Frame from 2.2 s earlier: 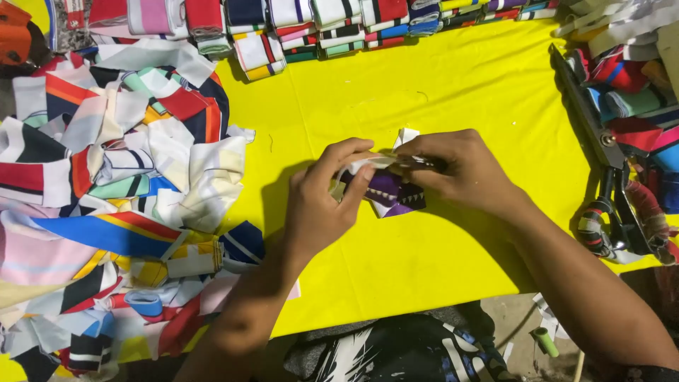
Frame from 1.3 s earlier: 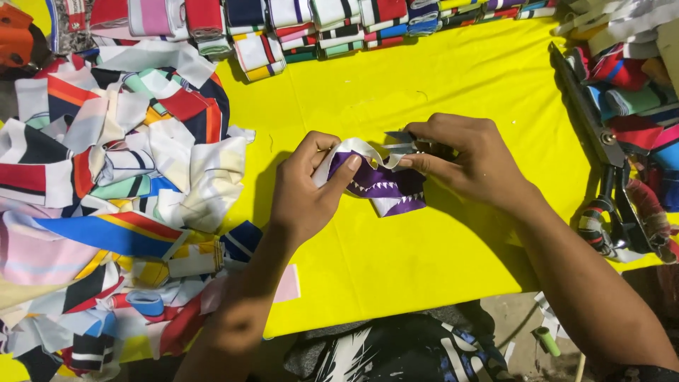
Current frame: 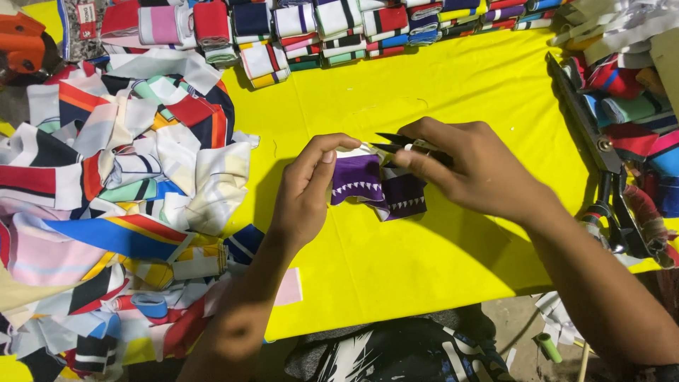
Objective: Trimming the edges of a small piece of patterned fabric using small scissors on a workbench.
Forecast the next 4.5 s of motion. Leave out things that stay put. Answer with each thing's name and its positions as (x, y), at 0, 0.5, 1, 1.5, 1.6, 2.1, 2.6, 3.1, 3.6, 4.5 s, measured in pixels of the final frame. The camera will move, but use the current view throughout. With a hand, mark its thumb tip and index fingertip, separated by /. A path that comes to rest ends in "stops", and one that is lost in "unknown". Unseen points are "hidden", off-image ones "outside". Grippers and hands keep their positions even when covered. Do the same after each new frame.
small black thread snips: (412, 147) (414, 145) (409, 152) (410, 166) stops
left hand: (327, 151)/(354, 142) (350, 159)/(359, 151) (348, 167)/(359, 159) (357, 173)/(362, 159) (358, 177)/(361, 161) (357, 178)/(358, 169) (354, 173)/(362, 160) (358, 170)/(361, 156) (362, 176)/(364, 156) (374, 177)/(376, 157)
right hand: (401, 161)/(399, 146) (403, 151)/(383, 142) (397, 163)/(381, 150) (396, 174)/(382, 167) (396, 179)/(383, 170) (397, 180)/(388, 170) (397, 177)/(386, 168) (397, 174)/(387, 166) (395, 172)/(379, 166) (392, 171)/(375, 162)

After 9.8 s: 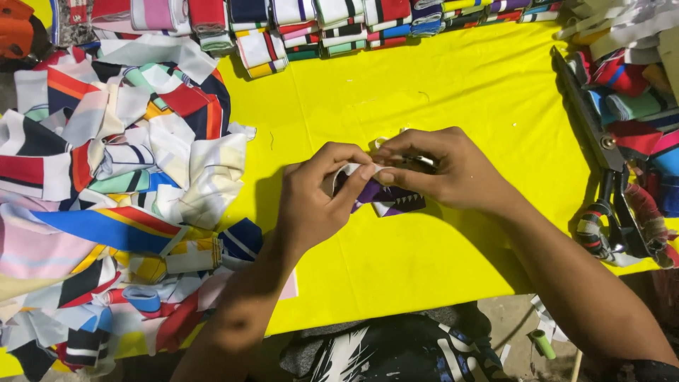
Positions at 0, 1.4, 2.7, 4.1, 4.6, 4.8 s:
small black thread snips: (418, 162) (425, 143) (425, 141) (407, 160) stops
left hand: (370, 167)/(371, 161) (368, 178)/(358, 160) (363, 172)/(371, 162) (366, 171)/(371, 151) stops
right hand: (381, 176)/(370, 159) (401, 160)/(401, 157) (392, 146)/(391, 133) (392, 164)/(378, 157) (392, 161)/(375, 154) (393, 158)/(376, 150)

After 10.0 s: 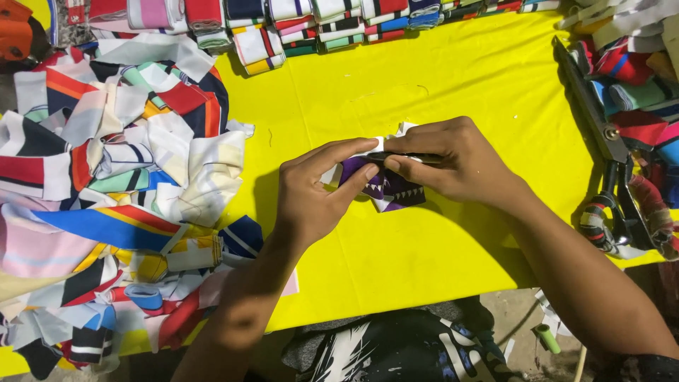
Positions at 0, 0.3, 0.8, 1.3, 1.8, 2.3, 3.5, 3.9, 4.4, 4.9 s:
left hand: (372, 171)/(375, 143) (375, 172)/(377, 141) (362, 162)/(360, 129) (351, 159)/(345, 113) (349, 156)/(362, 144) (363, 166)/(368, 157) (358, 162)/(362, 144) (363, 166)/(366, 147) (368, 169)/(371, 151) (370, 170)/(375, 152)

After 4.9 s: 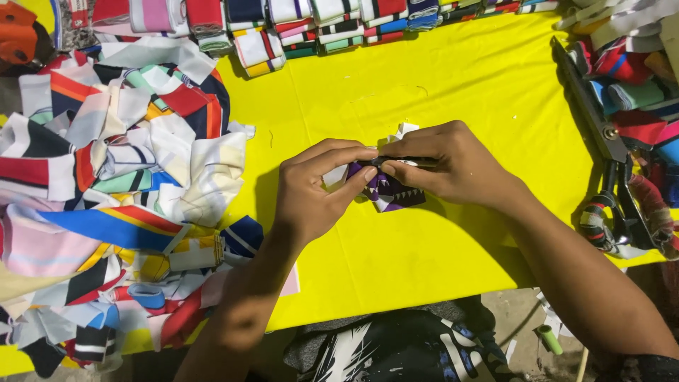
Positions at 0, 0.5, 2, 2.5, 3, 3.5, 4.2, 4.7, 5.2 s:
small black thread snips: (403, 161) (405, 157) (414, 144) (417, 135) (415, 142) (417, 138) (428, 141) (408, 155) (406, 157)
left hand: (371, 170)/(376, 153) (361, 165)/(366, 146) (349, 155)/(345, 135) (341, 158)/(370, 150) (349, 162)/(378, 156) (373, 170)/(382, 161) (362, 163)/(366, 147) stops
right hand: (386, 164)/(370, 156) (395, 158)/(378, 151) (396, 155)/(387, 153) (398, 149)/(395, 152) (395, 154)/(388, 155) (397, 153)/(389, 152) (409, 148)/(387, 147) (395, 166)/(376, 155) (392, 165)/(372, 152)

